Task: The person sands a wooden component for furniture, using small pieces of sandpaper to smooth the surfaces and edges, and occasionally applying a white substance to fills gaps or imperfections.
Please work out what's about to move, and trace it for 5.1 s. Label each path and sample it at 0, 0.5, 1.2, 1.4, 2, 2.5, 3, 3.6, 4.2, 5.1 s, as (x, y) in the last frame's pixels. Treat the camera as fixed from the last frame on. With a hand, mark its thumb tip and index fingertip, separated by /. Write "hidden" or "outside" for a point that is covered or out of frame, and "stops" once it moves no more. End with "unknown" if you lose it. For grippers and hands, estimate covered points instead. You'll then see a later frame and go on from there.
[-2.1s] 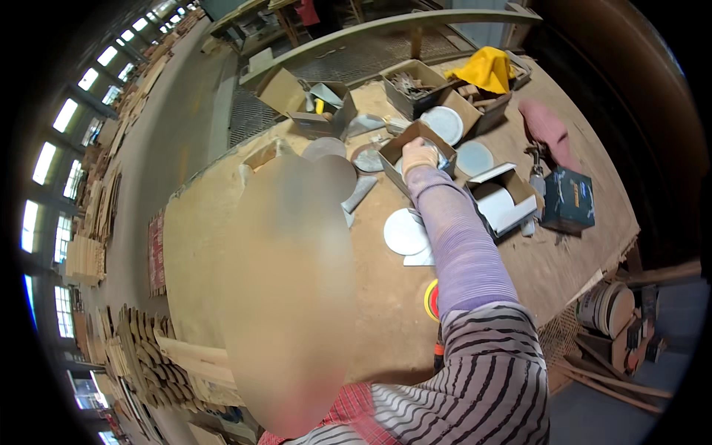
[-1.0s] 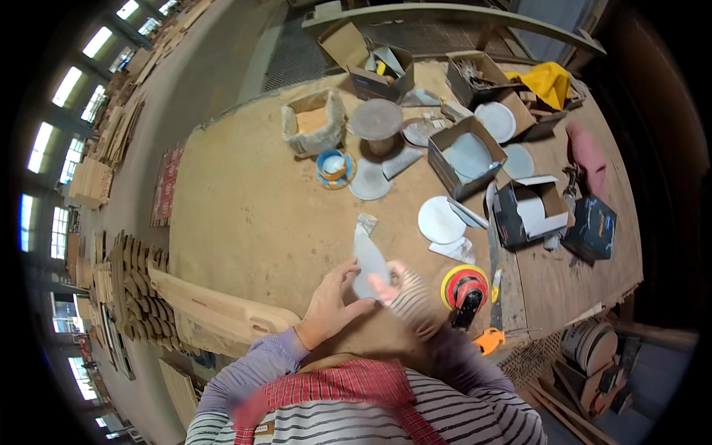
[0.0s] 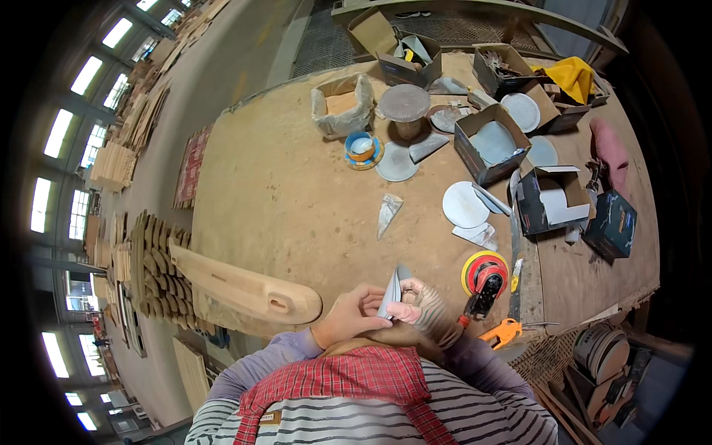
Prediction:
blue sandpaper disc: (390, 294) (366, 275) (336, 306) (330, 325) (311, 372) (316, 387) (327, 397) (319, 401) (322, 395) (326, 316)
blue sandpaper disc: (399, 287) (398, 281) (492, 134) (492, 134) (492, 134) (492, 134) (492, 134) (492, 134) (492, 134) hidden
left hand: (389, 323)/(390, 293) (351, 281)/(361, 274) (328, 303)/(331, 286) (328, 321)/(335, 309) (316, 370)/(322, 361) (321, 382)/(325, 375) (332, 388)/(339, 386) (322, 395)/(330, 395) (316, 406)/(323, 395) (292, 283)/(300, 281)
right hand: (393, 304)/(392, 290) (411, 275)/(412, 269) (353, 312)/(359, 292) (340, 334)/(352, 310) (320, 385)/(329, 376) (326, 395)/(333, 392) (337, 405)/(339, 401) (327, 414)/(332, 409) (334, 401)/(340, 398) (325, 320)/(335, 327)

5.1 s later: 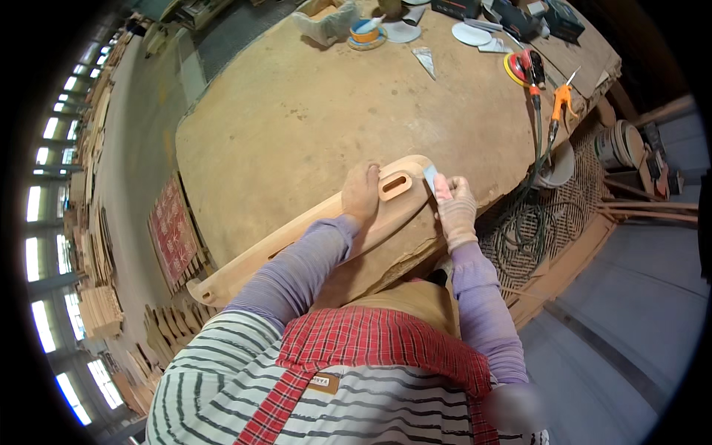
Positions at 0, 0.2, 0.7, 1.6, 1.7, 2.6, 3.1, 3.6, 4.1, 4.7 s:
blue sandpaper disc: (432, 179) (416, 174) (412, 176) (428, 159) (433, 174) (391, 216) (392, 222) (388, 220) (408, 211) (399, 214)
long slotted wooden furniture component: (311, 234) (316, 230) (319, 226) (326, 244) (331, 253) stops
left hand: (375, 171)/(379, 171) (371, 181)/(372, 181) (383, 186)/(381, 179) (379, 197)/(380, 190) (381, 209)/(380, 202) (361, 220)/(342, 209) (358, 220)/(339, 209) (361, 217)/(338, 208) stops
right hand: (437, 178)/(446, 188) (418, 170)/(431, 183) (416, 170)/(429, 176) (429, 160)/(423, 150) (438, 179)/(424, 166) (397, 207)/(411, 203) (387, 217)/(406, 205) (389, 215)/(398, 201) (422, 204)/(413, 204) (430, 201)/(415, 206)

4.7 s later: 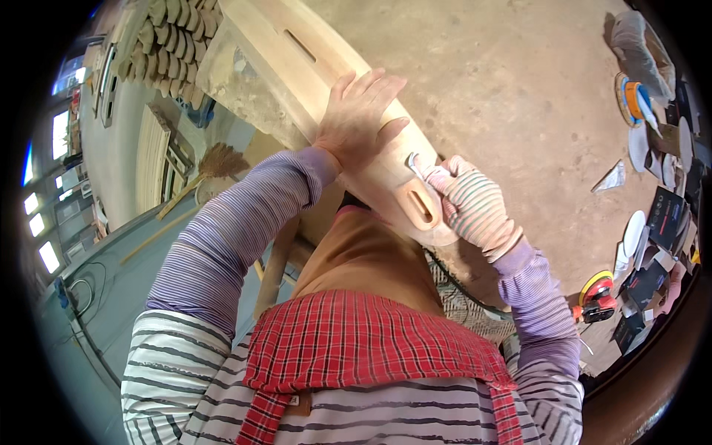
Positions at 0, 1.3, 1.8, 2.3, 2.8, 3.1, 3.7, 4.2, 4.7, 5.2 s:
blue sandpaper disc: (418, 166) (422, 174) (439, 191) (434, 187) (441, 218) (440, 220) (434, 211) (439, 215) (444, 221) (405, 172)
long slotted wooden furniture component: (332, 91) (331, 93) (325, 95) (329, 92) (326, 96) (332, 98) (335, 93) (348, 94) (350, 98) (326, 89)
left hand: (400, 121)/(402, 82) (401, 116)/(399, 78) (398, 116)/(397, 77) (400, 113)/(400, 76) (407, 119)/(412, 86) (415, 131)/(430, 103) (418, 121)/(432, 97) (421, 157)/(446, 148) (422, 156)/(449, 154) (418, 142)/(449, 148)
right hand: (446, 205)/(435, 184) (437, 196)/(433, 186) (442, 211)/(435, 193) (450, 224)/(441, 193) (438, 236)/(447, 204) (423, 243)/(444, 211) (412, 227)/(448, 205) (413, 208)/(454, 224) (421, 197)/(444, 224) (401, 164)/(422, 188)

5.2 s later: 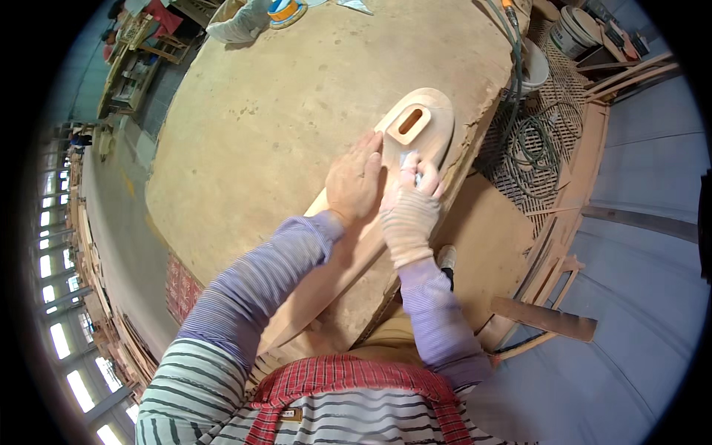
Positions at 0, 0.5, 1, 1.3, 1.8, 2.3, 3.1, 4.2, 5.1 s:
blue sandpaper disc: (408, 165) (426, 132) (442, 114) (445, 114) (431, 118) (416, 93) (457, 132) (476, 218) (380, 161)
long slotted wooden furniture component: (338, 237) (343, 232) (350, 234) (352, 233) (346, 234) (340, 212) (360, 224) (375, 213) (354, 240)
left hand: (377, 155)/(380, 133) (382, 150)/(383, 128) (380, 153)/(379, 133) (386, 152)/(382, 130) (386, 153)/(377, 128) (398, 169)/(370, 130) (439, 166)/(394, 139) (459, 215)/(458, 209) (379, 153)/(375, 169)
right hand: (403, 170)/(419, 147) (412, 156)/(425, 131) (421, 143)/(434, 120) (431, 143)/(439, 116) (434, 134)/(432, 107) (430, 103)/(414, 90) (470, 141)/(442, 116) (517, 156)/(497, 160) (406, 110)/(394, 117)

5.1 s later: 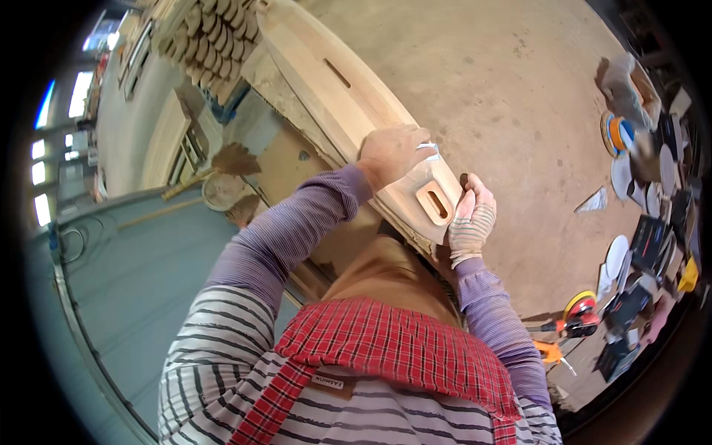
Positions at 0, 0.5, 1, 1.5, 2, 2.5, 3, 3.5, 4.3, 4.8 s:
blue sandpaper disc: (428, 150) (438, 155) (418, 168) (404, 173) (411, 169) (420, 194) (417, 181) (418, 182) (420, 175) (435, 162)
long slotted wooden furniture component: (354, 111) (362, 116) (363, 124) (352, 135) (356, 136) (359, 141) (359, 147) (358, 147) (355, 135) (357, 125)
left hand: (435, 152)/(423, 144) (442, 161)/(430, 159) (415, 164)/(408, 162) (397, 197)/(402, 170) (407, 200)/(404, 166) (420, 219)/(412, 188) (424, 216)/(416, 184) (420, 214)/(417, 185) (400, 199)/(417, 167) (401, 180)/(440, 163)
right hand: (472, 191)/(469, 177) (474, 189)/(468, 178) (478, 184)/(477, 172) (434, 209)/(457, 167) (431, 211)/(451, 166) (430, 212)/(450, 165) (433, 211)/(452, 165) (437, 215)/(458, 166) (437, 215)/(456, 172) (420, 222)/(452, 183)

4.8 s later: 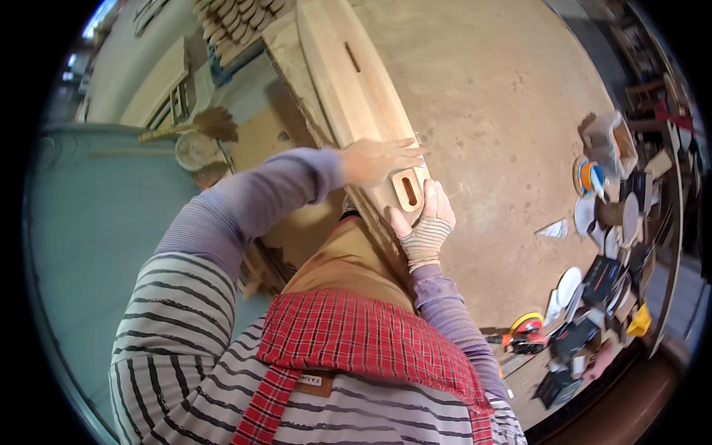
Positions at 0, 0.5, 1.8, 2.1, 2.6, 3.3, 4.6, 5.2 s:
blue sandpaper disc: (418, 159) (421, 177) hidden hidden (432, 192) hidden hidden (409, 159)
long slotted wooden furniture component: (363, 102) (360, 93) (361, 119) (368, 120) (370, 119) (373, 116) (358, 119) (360, 125)
left hand: (383, 167)/(423, 162) (389, 157)/(423, 175) (416, 189)/(429, 203) (425, 201)/(431, 215) (423, 179)/(433, 190) (420, 182)/(428, 191) (415, 185)/(424, 196) (394, 135)/(408, 150)
right hand: (390, 210)/(430, 181) (433, 217)/(449, 219) (440, 244)/(442, 239) (437, 241)/(441, 237) (439, 243)/(437, 237) (440, 243)/(440, 238) (440, 243)/(441, 245) (441, 252)/(443, 249)

